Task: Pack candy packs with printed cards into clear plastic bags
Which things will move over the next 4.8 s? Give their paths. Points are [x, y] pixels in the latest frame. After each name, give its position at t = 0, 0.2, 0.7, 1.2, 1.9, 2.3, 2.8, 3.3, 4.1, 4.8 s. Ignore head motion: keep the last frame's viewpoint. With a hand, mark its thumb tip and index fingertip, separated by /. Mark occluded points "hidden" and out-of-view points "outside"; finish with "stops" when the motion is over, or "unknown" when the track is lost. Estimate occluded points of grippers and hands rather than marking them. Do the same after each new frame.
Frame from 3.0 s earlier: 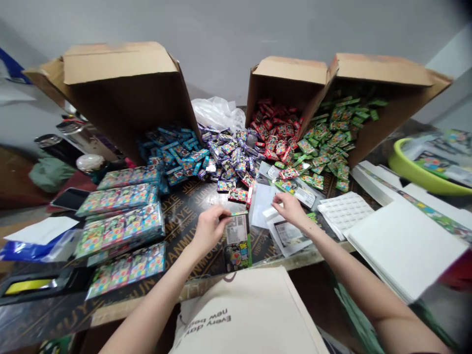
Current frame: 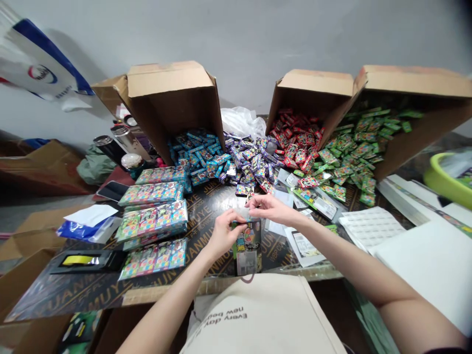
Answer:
clear package with printed card: [248, 247] [247, 247] [247, 248] [218, 241] [155, 256] stops
clear package with printed card: hidden hidden hidden hidden hidden hidden [248, 219] [241, 241] [233, 242] [234, 245]
left hand: [246, 225]/[246, 226] [245, 226]/[242, 226] [248, 226]/[243, 227] [218, 254]/[219, 238] [177, 264]/[180, 249] [202, 250]/[204, 239] [256, 219]/[256, 204] [252, 234]/[257, 219] [246, 232]/[251, 222] [241, 226]/[243, 223]
right hand: [248, 214]/[253, 215] [246, 221]/[252, 221] [245, 223]/[251, 222] [269, 202]/[270, 195] [279, 197]/[287, 194] [309, 200]/[313, 193] [261, 228]/[249, 220] [252, 230]/[256, 221] [249, 217]/[253, 202] [248, 213]/[249, 192]

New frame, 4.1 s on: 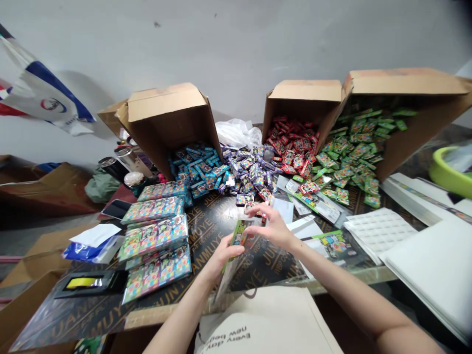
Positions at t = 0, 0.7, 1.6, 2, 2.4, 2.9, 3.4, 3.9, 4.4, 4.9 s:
clear package with printed card: [232, 258] [233, 260] [254, 247] [251, 252] [251, 256] [250, 261] [227, 243] [229, 255] [227, 254] [240, 246]
blue candy pack: hidden hidden hidden hidden hidden hidden hidden [215, 171] [236, 232] [261, 240]
left hand: [244, 246]/[250, 234] [240, 239]/[242, 235] [251, 255]/[252, 239] [239, 222]/[242, 222] [244, 235]/[244, 231] [244, 242]/[246, 243] [199, 242]/[198, 239] [208, 250]/[211, 253] [235, 230]/[239, 234] [243, 263]/[238, 226]
right hand: [247, 230]/[250, 214] [246, 225]/[246, 204] [256, 230]/[255, 220] [261, 218]/[254, 221] [259, 230]/[254, 226] [261, 242]/[254, 237] [245, 239]/[240, 232] [206, 183]/[206, 177] [243, 249]/[235, 219] [267, 255]/[260, 225]

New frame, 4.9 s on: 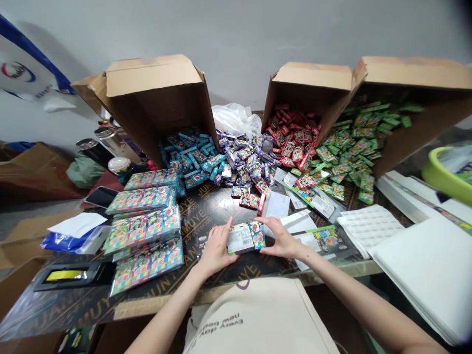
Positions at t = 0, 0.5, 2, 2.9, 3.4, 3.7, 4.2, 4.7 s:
clear package with printed card: [235, 240] [226, 239] [224, 241] [223, 247] [232, 241] [228, 242] [228, 243] [219, 250]
red candy pack: [249, 201] [249, 201] [249, 201] [254, 229] [256, 233] hidden hidden hidden
green candy pack: hidden hidden hidden hidden hidden hidden [280, 172] [254, 228]
left hand: [238, 256]/[234, 220] [234, 253]/[230, 219] [235, 251]/[230, 216] [243, 240]/[243, 228] [238, 254]/[234, 218] [238, 251]/[234, 217] [243, 232]/[238, 216] [255, 236]/[255, 235]
right hand: [263, 249]/[257, 220] [244, 210]/[243, 194] [251, 238]/[248, 216] [258, 243]/[248, 215] [258, 257]/[254, 217] [277, 198]/[277, 187] [292, 176]/[289, 171] [262, 221]/[257, 209]

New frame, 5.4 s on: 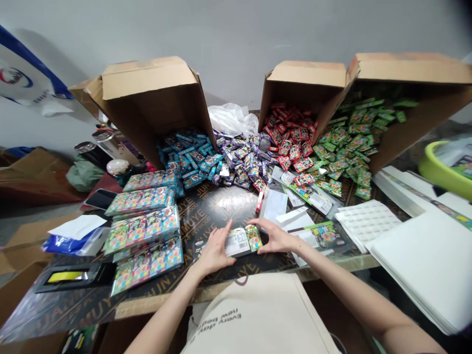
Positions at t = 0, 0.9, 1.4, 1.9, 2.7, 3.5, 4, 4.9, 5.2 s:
clear package with printed card: [230, 245] [244, 245] [245, 247] [246, 246] [245, 247] [245, 247] [229, 240] [237, 249] [239, 251]
left hand: [235, 258]/[234, 221] [232, 217]/[233, 214] [239, 218]/[237, 217] [240, 223]/[248, 220] [242, 222]/[242, 223] [242, 222]/[240, 223] [234, 260]/[249, 234] [233, 225]/[235, 220] [233, 223]/[230, 223]
right hand: [260, 253]/[249, 222] [249, 215]/[249, 206] [249, 214]/[249, 213] [293, 204]/[288, 204] [289, 214]/[290, 217] [239, 216]/[238, 209] [305, 209]/[302, 207] [305, 206]/[304, 208] [248, 216]/[251, 205]

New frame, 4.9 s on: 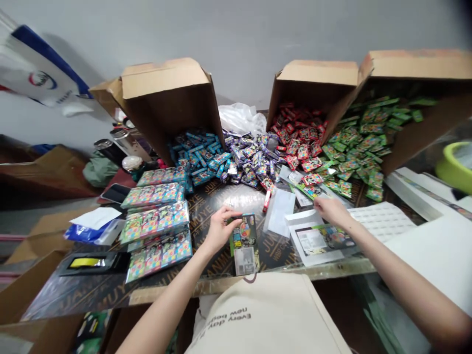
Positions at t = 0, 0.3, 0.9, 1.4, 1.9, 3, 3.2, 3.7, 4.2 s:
clear package with printed card: [244, 245] [246, 246] [246, 248] [246, 248] [246, 249] [157, 256] stops
white sticker backing strip: [302, 216] [302, 214] [302, 214] [302, 214] [302, 214] [301, 213] [301, 214] [318, 235] [318, 234]
left hand: [241, 220]/[244, 215] [242, 217]/[239, 218] [240, 226]/[243, 225] [239, 225]/[242, 224] [243, 224]/[239, 226] [219, 249]/[216, 234] [276, 232]/[273, 224] [306, 240]/[300, 230] [300, 230]/[295, 232]
right hand: [313, 206]/[313, 207] [257, 211]/[260, 201] [257, 224]/[257, 217] [245, 214]/[249, 216] [240, 220]/[245, 221] [316, 203]/[316, 204] [313, 204]/[314, 202] [334, 240]/[329, 224] [326, 230]/[326, 230]

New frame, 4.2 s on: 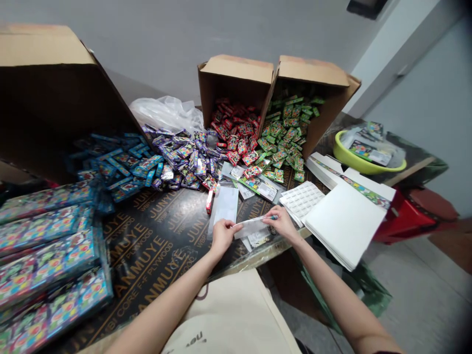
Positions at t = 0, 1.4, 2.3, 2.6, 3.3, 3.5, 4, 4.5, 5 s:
clear package with printed card: [224, 206] [229, 209] [199, 224] [162, 251] [159, 263] [158, 256] [163, 243] [158, 262] [172, 253]
left hand: [242, 226]/[238, 229] [235, 219]/[231, 221] [211, 242]/[190, 210] [162, 236]/[186, 221] [168, 248]/[177, 235] [159, 238]/[173, 227] [165, 233]/[174, 226] [170, 243]/[183, 226] [172, 244]/[181, 232]
right hand: [263, 219]/[264, 219] [254, 222]/[250, 219] [199, 197]/[199, 199] [178, 211]/[178, 200] [174, 230]/[171, 198] [173, 221]/[176, 204] [172, 220]/[176, 212] [162, 228]/[169, 206] [172, 212]/[180, 209]

